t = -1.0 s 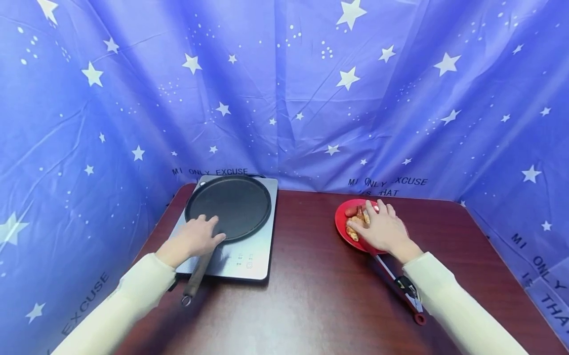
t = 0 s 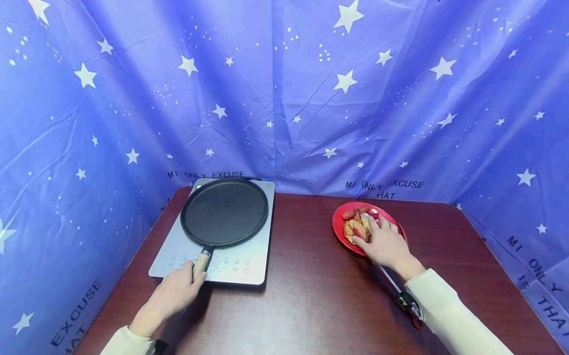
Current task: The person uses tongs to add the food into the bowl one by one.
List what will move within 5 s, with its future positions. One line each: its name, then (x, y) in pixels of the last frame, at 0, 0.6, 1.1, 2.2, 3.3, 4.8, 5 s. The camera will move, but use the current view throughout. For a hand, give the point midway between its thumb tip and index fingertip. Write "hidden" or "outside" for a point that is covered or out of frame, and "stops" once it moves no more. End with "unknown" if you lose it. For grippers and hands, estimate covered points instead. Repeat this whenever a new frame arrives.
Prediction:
red-tipped metal tongs: (389, 279) (389, 279) (389, 279) (390, 263) (393, 245) (392, 236) (392, 236)
right hand: (368, 227) (378, 240) (398, 254) (406, 275) (410, 256) (406, 250) (406, 250)

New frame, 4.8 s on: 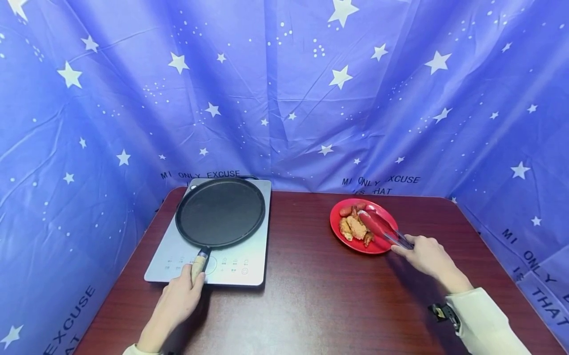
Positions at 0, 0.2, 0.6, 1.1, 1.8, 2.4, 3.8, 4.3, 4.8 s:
red-tipped metal tongs: (391, 234) (391, 233) (389, 233) (391, 237) (394, 234) (379, 235) (355, 226) (344, 228) (337, 228)
mussel in its shell: (364, 214) (364, 214) (362, 214) (362, 217) (366, 210) (351, 208) (326, 201) (316, 204) (306, 202)
right hand: (404, 247) (404, 246) (403, 241) (404, 245) (406, 245) (391, 243) (365, 237) (354, 238) (347, 241)

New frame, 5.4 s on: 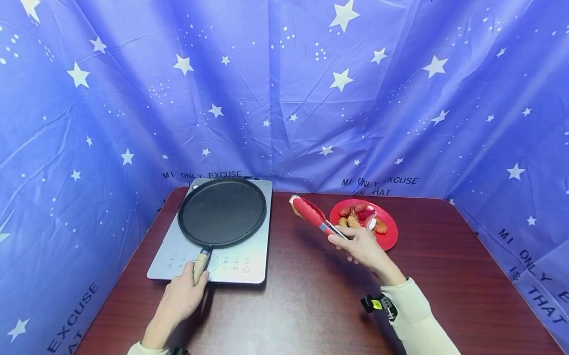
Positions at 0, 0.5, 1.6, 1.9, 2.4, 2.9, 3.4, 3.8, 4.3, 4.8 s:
red-tipped metal tongs: (326, 226) (312, 230) (292, 229) (286, 229) (279, 228) (274, 226) (272, 221) (272, 219) (269, 217) (269, 215)
mussel in its shell: (295, 204) (279, 209) (260, 213) (255, 215) (249, 215) (244, 213) (245, 209) stops
right hand: (337, 239) (322, 242) (302, 238) (296, 237) (289, 237) (284, 234) (283, 231) (283, 226) (279, 224) (278, 225)

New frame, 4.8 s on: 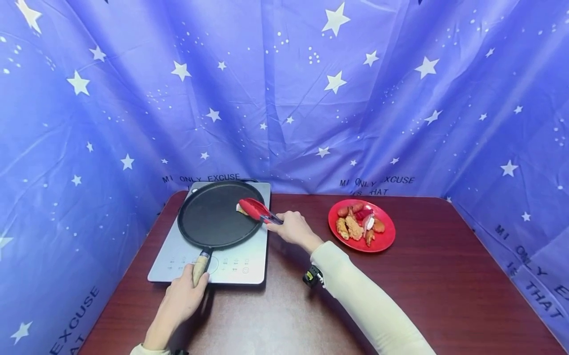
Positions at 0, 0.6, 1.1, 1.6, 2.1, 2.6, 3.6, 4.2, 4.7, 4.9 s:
red-tipped metal tongs: (267, 216) (277, 211) (304, 216) (329, 221) (350, 226) (368, 231) (375, 242) (375, 243) (377, 237) (379, 236)
breaded fried chicken piece: (354, 228) (354, 228) (354, 228) (354, 228) (354, 228) (354, 228) (354, 228) (353, 224) (354, 215) (354, 211)
right hand: (276, 226) (288, 223) (317, 229) (340, 231) (362, 234) (382, 241) (389, 254) (391, 254) (393, 244) (391, 244)

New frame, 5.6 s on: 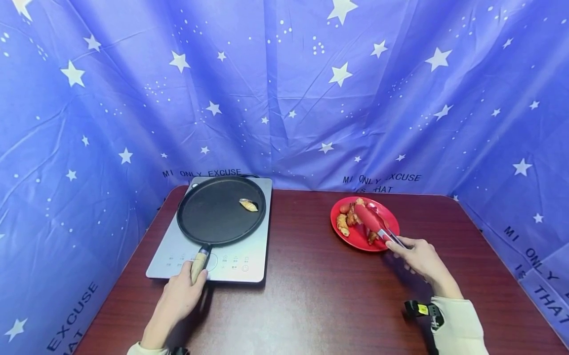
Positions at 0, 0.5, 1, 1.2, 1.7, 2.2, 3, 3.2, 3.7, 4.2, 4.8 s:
red-tipped metal tongs: (385, 234) (384, 232) (384, 231) (384, 230) (379, 229) (370, 223) (351, 220) (344, 220) (337, 219) (325, 220) (311, 224)
breaded fried chicken piece: (360, 207) (360, 205) (361, 201) (360, 201) (353, 199) (343, 197) (322, 196) (317, 196) (307, 195) (293, 196) (278, 201)
right hand: (397, 244) (397, 241) (398, 239) (397, 238) (391, 238) (381, 233) (363, 230) (357, 230) (348, 229) (336, 230) (321, 231)

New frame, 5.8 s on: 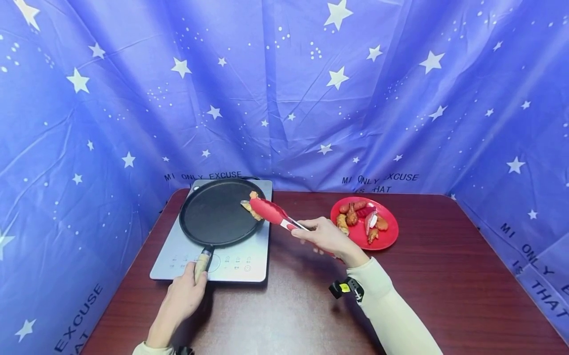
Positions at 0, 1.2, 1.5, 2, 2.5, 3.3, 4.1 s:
red-tipped metal tongs: (289, 222) (270, 222) (266, 225) (256, 226) (248, 225) (239, 223) (233, 217)
breaded fried chicken piece: (254, 205) (238, 210) (235, 213) (228, 214) (223, 215) (217, 215) (213, 217)
right hand: (298, 231) (280, 232) (276, 236) (269, 237) (267, 237) (254, 233) (248, 230)

